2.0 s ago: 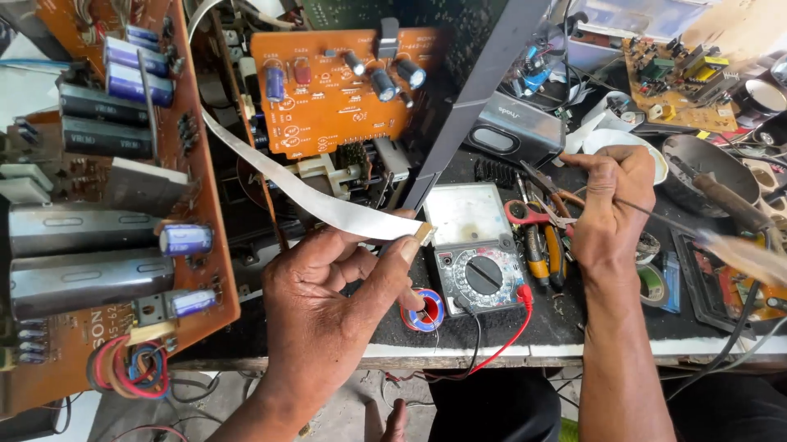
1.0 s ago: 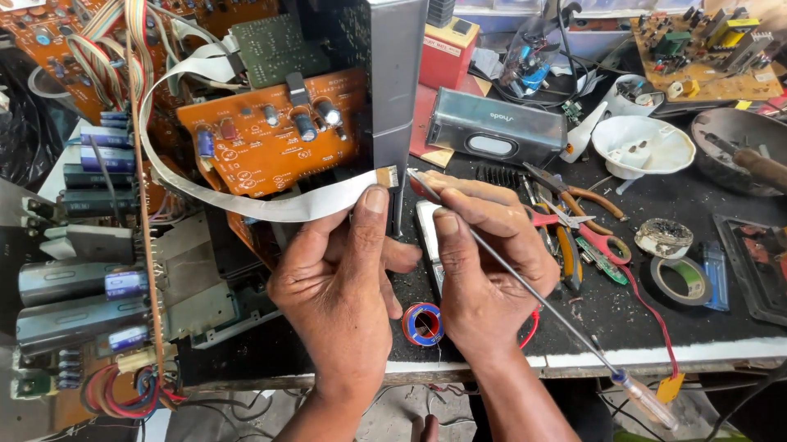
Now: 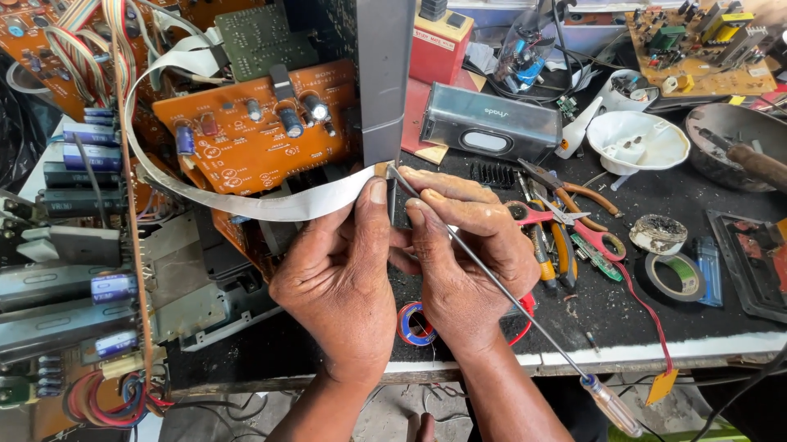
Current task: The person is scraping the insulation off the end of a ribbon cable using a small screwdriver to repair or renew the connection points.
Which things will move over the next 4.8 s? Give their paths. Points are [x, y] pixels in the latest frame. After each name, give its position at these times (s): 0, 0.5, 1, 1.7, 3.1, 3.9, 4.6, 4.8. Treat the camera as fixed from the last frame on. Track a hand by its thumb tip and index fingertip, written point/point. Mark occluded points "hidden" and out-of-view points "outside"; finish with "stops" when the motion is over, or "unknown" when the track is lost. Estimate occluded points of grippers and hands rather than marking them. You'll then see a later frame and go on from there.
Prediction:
white flat ribbon cable: [207, 199] [205, 197] [205, 197] [206, 196] [205, 198] [203, 201] [210, 165] [229, 153]
long screwdriver with clear handle: [514, 301] [517, 318] [523, 312] [505, 310] [500, 310] [489, 313] [458, 333] [465, 340]
left hand: [369, 192]/[375, 177] [370, 190]/[377, 180] [372, 188]/[382, 181] [371, 187]/[368, 172] [370, 190]/[381, 187] [367, 246]/[370, 232] [344, 153]/[331, 120] [357, 103]/[352, 76]
right hand: [418, 205]/[427, 206] [420, 202]/[431, 207] [426, 197]/[442, 206] [414, 198]/[424, 204] [428, 203]/[438, 204] [463, 199]/[455, 172] [407, 151]/[386, 163] [405, 138]/[391, 143]

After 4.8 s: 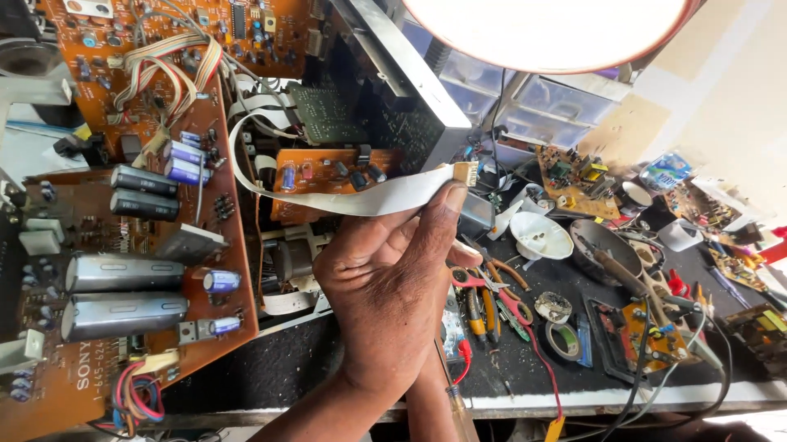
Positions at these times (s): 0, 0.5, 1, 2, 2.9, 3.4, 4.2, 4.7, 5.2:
white flat ribbon cable: [301, 200] [302, 190] [276, 243] [297, 307] stops
long screwdriver with clear handle: [448, 374] [452, 387] [451, 345] outside outside outside outside outside outside
left hand: [451, 198]/[448, 182] [454, 191]/[451, 169] [370, 346]/[371, 321] outside outside outside outside outside outside
right hand: [420, 213]/[403, 213] [418, 217]/[416, 205] [414, 237]/[420, 208] outside outside outside outside outside outside

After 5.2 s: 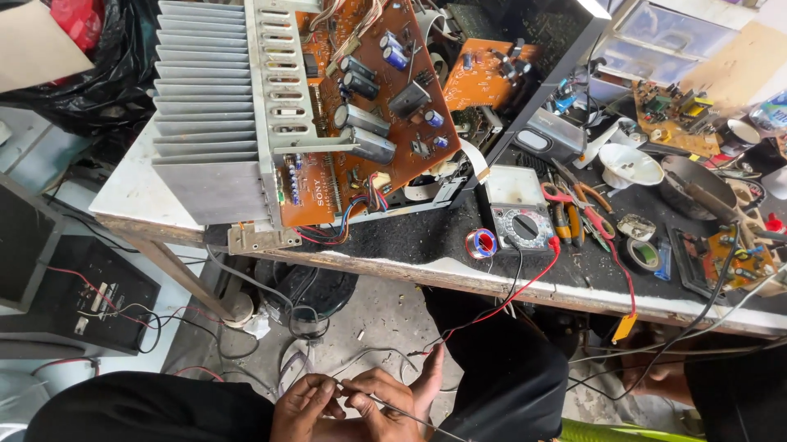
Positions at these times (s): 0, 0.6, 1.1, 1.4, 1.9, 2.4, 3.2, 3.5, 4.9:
white flat ribbon cable: [470, 150] [470, 150] [470, 150] [470, 150] [478, 112] [482, 120] [487, 125] [474, 124] [470, 129]
long screwdriver with clear handle: [412, 417] [440, 417] [550, 347] [563, 310] [564, 265] [611, 273] [592, 273] [579, 270] [536, 283]
left hand: [332, 384]/[336, 391] [334, 382]/[342, 405] [433, 292]/[439, 273] [474, 196]/[470, 182] [502, 173]/[501, 186] [496, 190]/[491, 202] [499, 205]/[492, 218] [493, 216]/[490, 210] [493, 215]/[492, 210]
right hand: [352, 396]/[342, 379] [385, 379]/[374, 366] [527, 294]/[520, 277] [539, 258]/[538, 239] [531, 212]/[535, 193] [517, 197]/[499, 205] [504, 213]/[495, 230] [495, 215]/[482, 226] [494, 212]/[495, 211]

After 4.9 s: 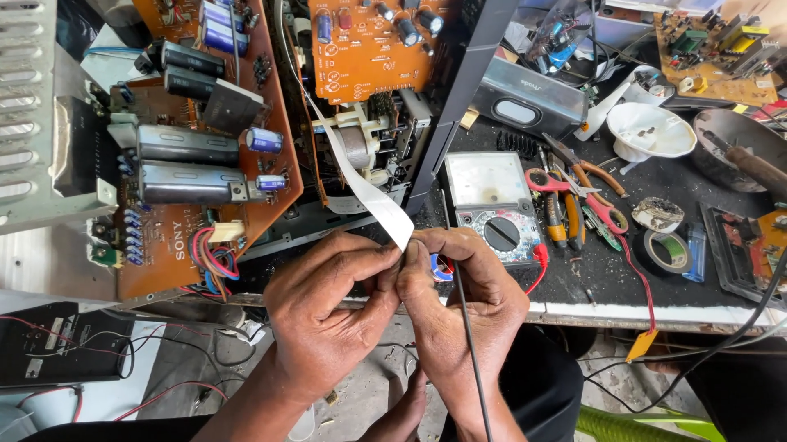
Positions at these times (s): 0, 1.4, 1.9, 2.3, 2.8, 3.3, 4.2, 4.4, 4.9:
white flat ribbon cable: [330, 141] [328, 98] [335, 99] [335, 101] [335, 101] [337, 110] [348, 113] stops
long screwdriver with clear handle: [473, 362] [548, 393] [555, 389] [535, 391] [534, 387] [536, 387] [552, 384] stops
left hand: [404, 262]/[399, 257] [392, 249]/[402, 230] [409, 244]/[416, 235] [401, 254]/[418, 246] [397, 261]/[412, 276] [399, 263]/[416, 268] [409, 262]/[422, 268] [409, 261]/[416, 275] [410, 262]/[428, 259]
right hand: [415, 249]/[414, 250] [468, 340]/[461, 299] [473, 313]/[479, 287] [461, 314]/[461, 299] [459, 321]/[463, 301] [458, 314]/[467, 297] [465, 309]/[471, 290] [469, 307]/[481, 292] [477, 313]/[474, 295]

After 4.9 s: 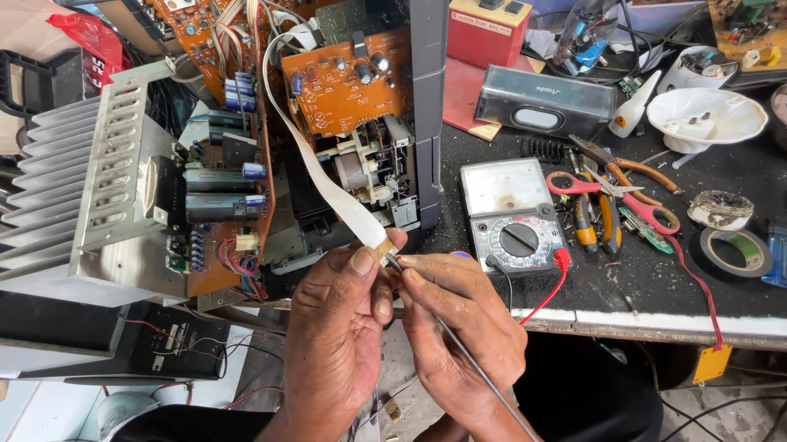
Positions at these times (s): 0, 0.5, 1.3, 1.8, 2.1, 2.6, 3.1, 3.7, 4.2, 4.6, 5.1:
white flat ribbon cable: [303, 145] [302, 147] [304, 150] [307, 152] [306, 153] [309, 156] [308, 161] [309, 161] [316, 163] [315, 160] [307, 161]
long screwdriver with clear handle: [477, 366] [490, 368] [462, 375] [484, 367] [474, 365] [462, 362] [445, 367] [439, 366] [456, 362] [488, 363] [467, 349]
left hand: [366, 259]/[383, 257] [360, 260]/[372, 256] [362, 266]/[376, 257] [368, 270]/[384, 260] [373, 260]/[380, 249] [375, 264]/[383, 257] [374, 263]/[385, 262] [378, 266]/[382, 256] [381, 260]/[388, 256] [367, 263]/[375, 252] [361, 264]/[364, 254]
right hand: [411, 298]/[405, 283] [414, 305]/[412, 291] [394, 305]/[400, 290] [410, 308]/[408, 292] [406, 299]/[404, 286] [404, 292]/[402, 281] [398, 295]/[399, 283] [393, 291]/[394, 280] [412, 288]/[408, 279] [421, 283]/[419, 275] [381, 278]/[402, 245]

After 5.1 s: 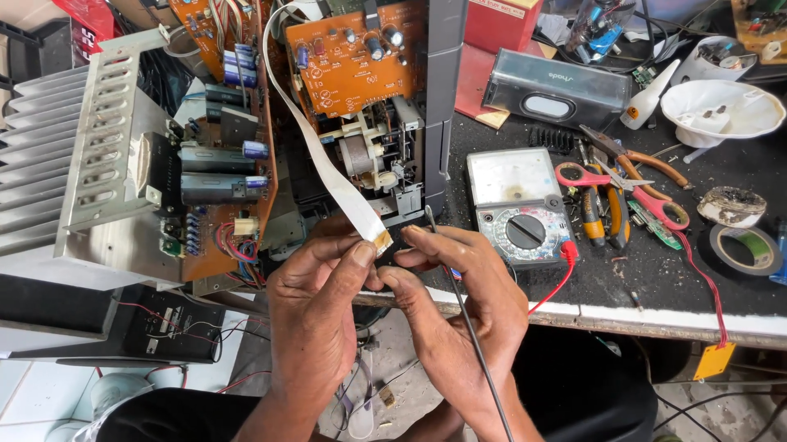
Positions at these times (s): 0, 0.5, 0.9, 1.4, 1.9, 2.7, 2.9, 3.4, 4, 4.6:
white flat ribbon cable: [311, 142] [320, 141] [326, 143] [318, 146] [320, 142] [318, 149] [317, 149] [322, 152] [329, 153] [331, 153]
long screwdriver with clear handle: [477, 346] [501, 338] [597, 305] [519, 339] [520, 339] [595, 306] [595, 293] [592, 285] [589, 237] [591, 243]
small tan insulation strip: [402, 234] [401, 233] [406, 232] hidden hidden [411, 280] stops
left hand: [366, 253]/[370, 243] [372, 254]/[378, 244] [376, 255]/[382, 247] [368, 246]/[369, 237] [369, 249]/[374, 241] [368, 248]/[373, 241] [370, 249]/[374, 242] [371, 249]/[370, 252] [373, 252]/[379, 244] [381, 255]/[385, 247]
right hand: [388, 269]/[411, 235] [418, 235]/[407, 246] [415, 231]/[405, 249] [408, 242]/[404, 222] [398, 249]/[392, 247] [436, 256]/[441, 233] [440, 252]/[441, 245] [427, 253]/[435, 252] [427, 246]/[435, 243] [436, 245]/[444, 244]

